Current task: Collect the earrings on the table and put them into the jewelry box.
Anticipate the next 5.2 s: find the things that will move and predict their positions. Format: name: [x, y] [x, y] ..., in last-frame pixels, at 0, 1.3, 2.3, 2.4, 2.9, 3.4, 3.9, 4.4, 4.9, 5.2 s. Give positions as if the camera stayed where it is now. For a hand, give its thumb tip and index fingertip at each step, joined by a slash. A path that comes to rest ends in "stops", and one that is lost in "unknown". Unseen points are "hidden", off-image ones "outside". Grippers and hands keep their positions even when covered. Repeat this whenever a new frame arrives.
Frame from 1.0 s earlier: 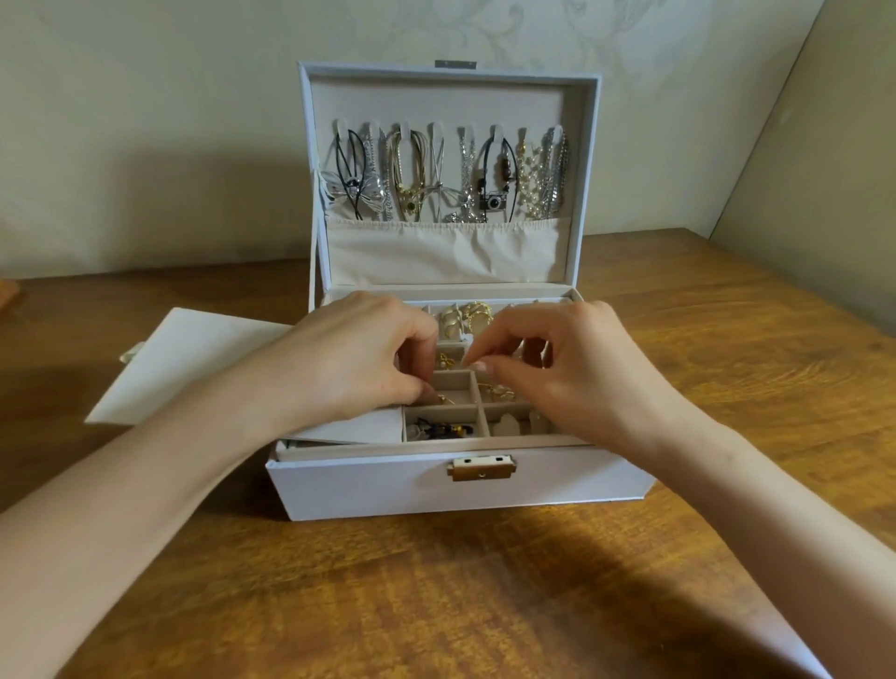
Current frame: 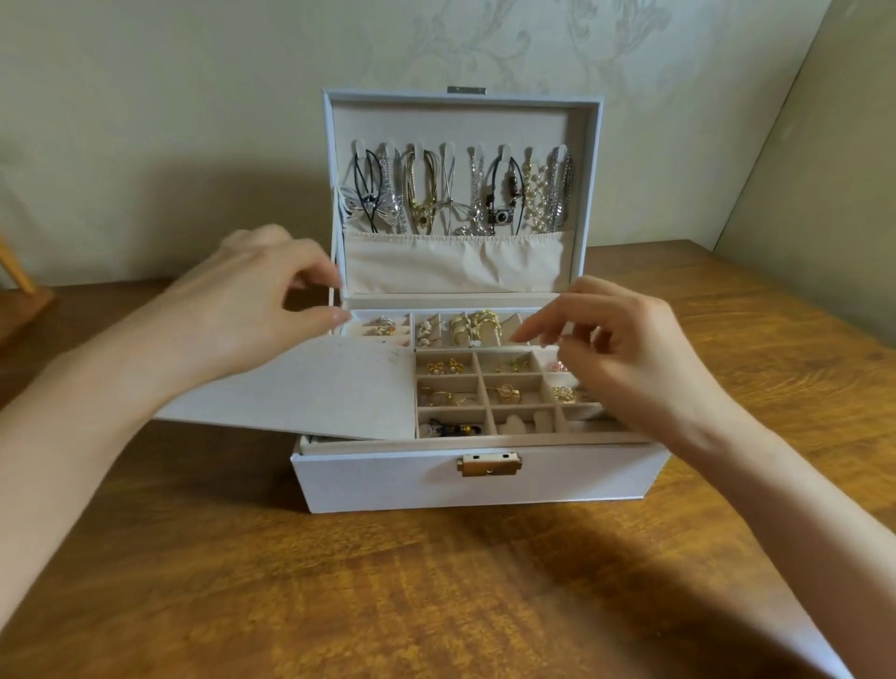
white jewelry box: [473, 385] [473, 385] [473, 385] [473, 385] [472, 356] [472, 479] [473, 504] [467, 481] [333, 349] [316, 281]
white inner cover panel with pull tab: [301, 389] [528, 387] [523, 391] [523, 391] [523, 391] [523, 391] hidden hidden hidden hidden
left hand: [354, 306]/[352, 283] [418, 353]/[435, 422] [321, 258]/[350, 272] [318, 253]/[352, 261] [301, 172]/[341, 188] [258, 305]/[336, 287] [316, 374]/[317, 322] [379, 496]/[354, 434] [287, 396]/[250, 365] [278, 339]/[245, 316]
right hand: [567, 342]/[513, 344] [594, 356]/[585, 337] [591, 276]/[572, 270] [602, 262]/[571, 264] [637, 179]/[597, 198] [663, 314]/[612, 305] [652, 371]/[610, 327] [625, 443]/[600, 405] [484, 360]/[484, 315] [449, 304]/[449, 283]

